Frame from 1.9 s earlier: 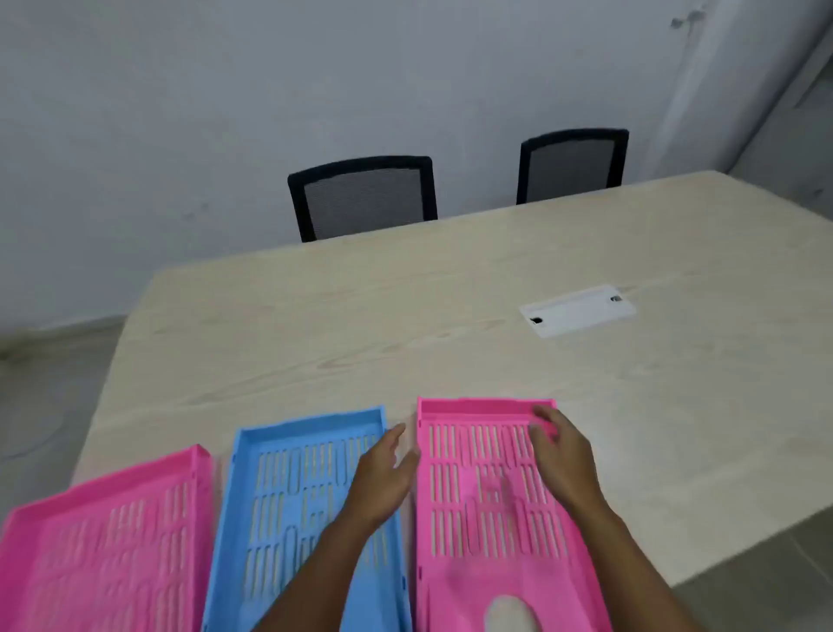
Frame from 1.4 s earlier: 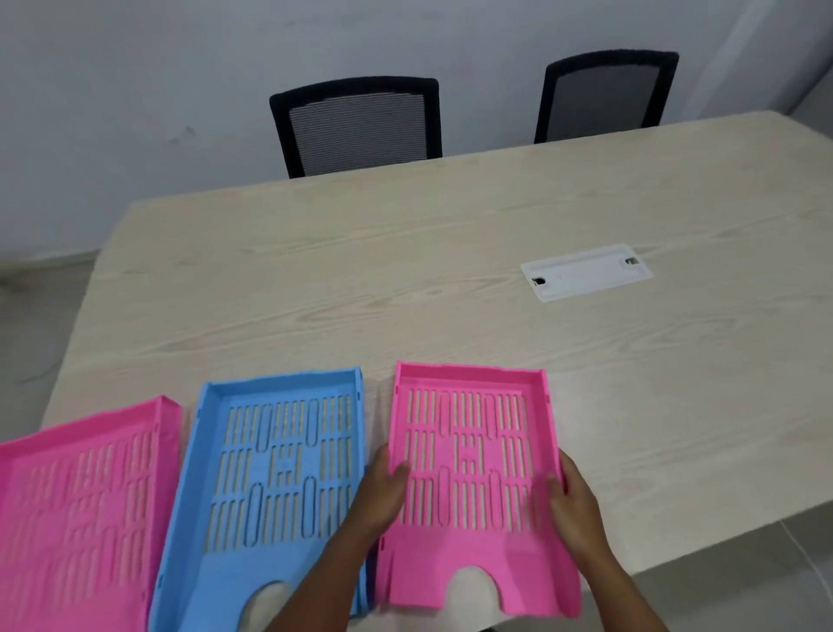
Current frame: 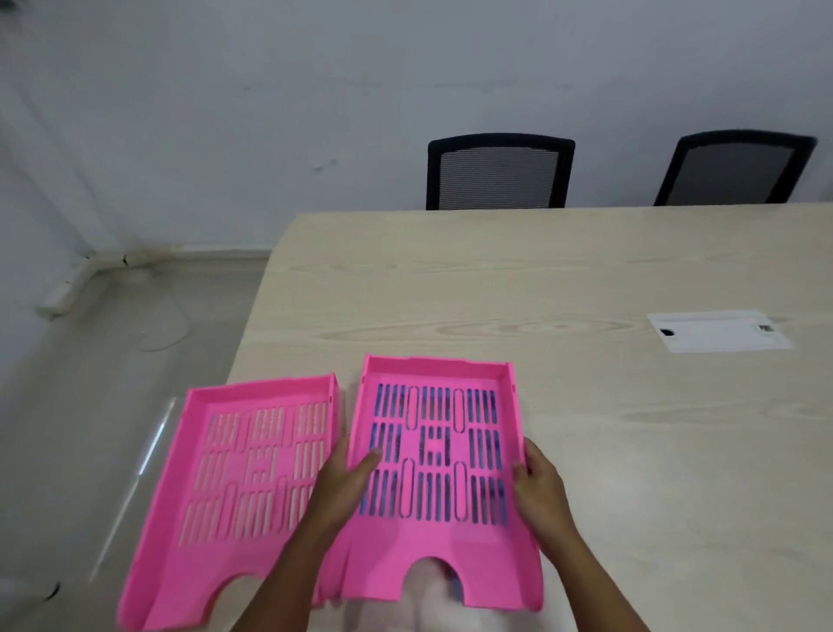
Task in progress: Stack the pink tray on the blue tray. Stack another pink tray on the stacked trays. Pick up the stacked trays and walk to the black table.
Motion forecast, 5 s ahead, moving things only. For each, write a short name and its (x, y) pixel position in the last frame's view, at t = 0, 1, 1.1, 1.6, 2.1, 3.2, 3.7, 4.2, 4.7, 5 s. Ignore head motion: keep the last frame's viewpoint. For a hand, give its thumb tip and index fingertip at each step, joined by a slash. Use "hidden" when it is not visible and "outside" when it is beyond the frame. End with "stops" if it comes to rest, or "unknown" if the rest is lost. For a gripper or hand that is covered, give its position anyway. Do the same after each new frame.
pink plastic tray: (436, 476) (453, 472) (453, 472) (453, 472) (453, 472) (453, 472) (459, 472) (400, 490) outside outside
blue plastic tray: (436, 485) (436, 485) (436, 485) (436, 485) (436, 485) (436, 485) (460, 479) (403, 497) outside outside
pink plastic tray: (247, 493) (247, 493) (247, 493) (254, 491) (238, 438) (459, 462) (459, 459) (394, 480) outside outside
left hand: (383, 442)/(356, 423) (330, 434)/(315, 414) (290, 436)/(277, 417) (170, 501)/(156, 489) (140, 468)/(148, 452) (387, 459)/(385, 436) (382, 437)/(399, 447) (312, 503)/(329, 498) outside outside
right hand: (520, 470)/(499, 444) (471, 420)/(476, 392) (418, 421)/(423, 391) (296, 479)/(332, 448) (317, 420)/(329, 389) (548, 453)/(530, 425) (550, 429)/(518, 436) (463, 421)/(442, 437) (53, 597)/outside outside

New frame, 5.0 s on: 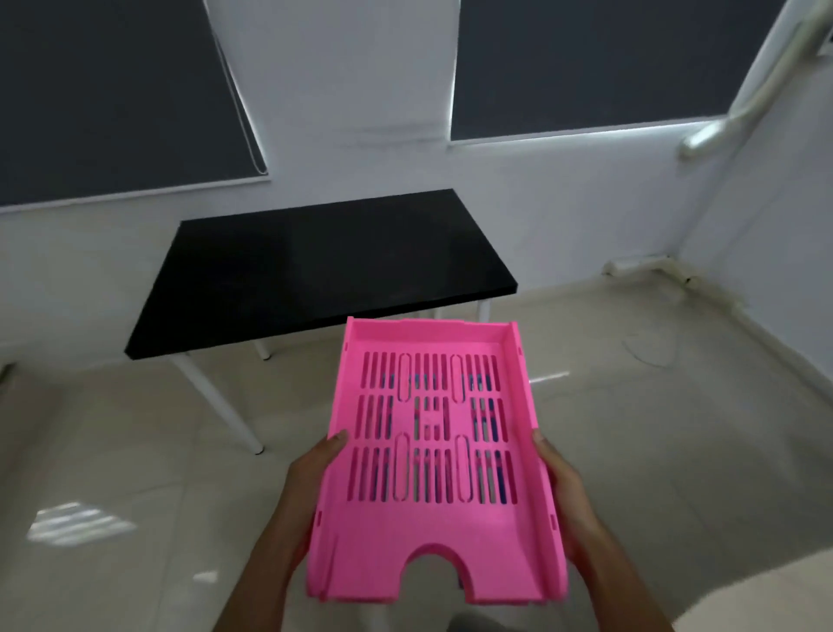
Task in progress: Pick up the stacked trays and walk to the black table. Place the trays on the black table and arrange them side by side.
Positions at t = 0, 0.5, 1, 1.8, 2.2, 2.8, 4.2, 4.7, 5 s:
pink plastic tray: (433, 463) (363, 312) (332, 255) (326, 254) (323, 254) (323, 254) (326, 260) (235, 291) (250, 313)
blue plastic tray: (433, 469) (363, 315) hidden hidden (327, 247) stops
pink plastic tray: (433, 451) (359, 294) (326, 238) (325, 216) (398, 192) (434, 239) stops
left hand: (349, 440)/(364, 442) (297, 284)/(314, 292) (281, 224)/(290, 237) (285, 190)/(287, 192) (362, 159)/(355, 165) (408, 212)/(394, 221) (270, 211)/(269, 206) (165, 233)/(174, 231) (178, 253)/(188, 259)
right hand: (530, 435)/(496, 447) (415, 259)/(396, 283) (364, 203)/(355, 224) (358, 189)/(352, 179) (437, 173)/(432, 158) (468, 210)/(458, 200) (346, 199)/(339, 190) (250, 223)/(244, 216) (254, 241)/(253, 239)

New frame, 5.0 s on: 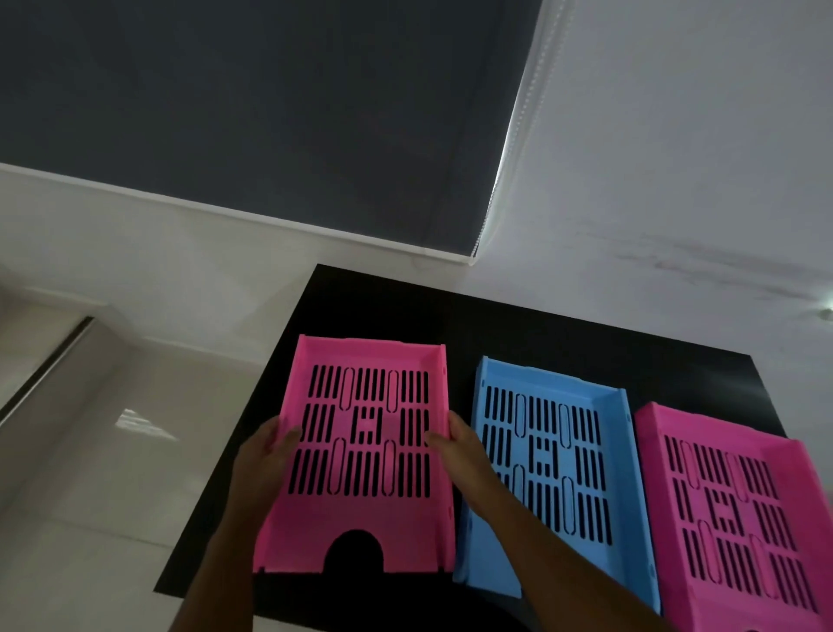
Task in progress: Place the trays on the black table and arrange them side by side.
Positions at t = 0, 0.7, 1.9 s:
blue plastic tray: (547, 480) (547, 480) (563, 475)
left hand: (296, 428)/(308, 437) (454, 452)/(417, 413) (495, 479)/(477, 441)
right hand: (429, 437)/(424, 415) (620, 464)/(619, 446) (642, 515)/(658, 477)

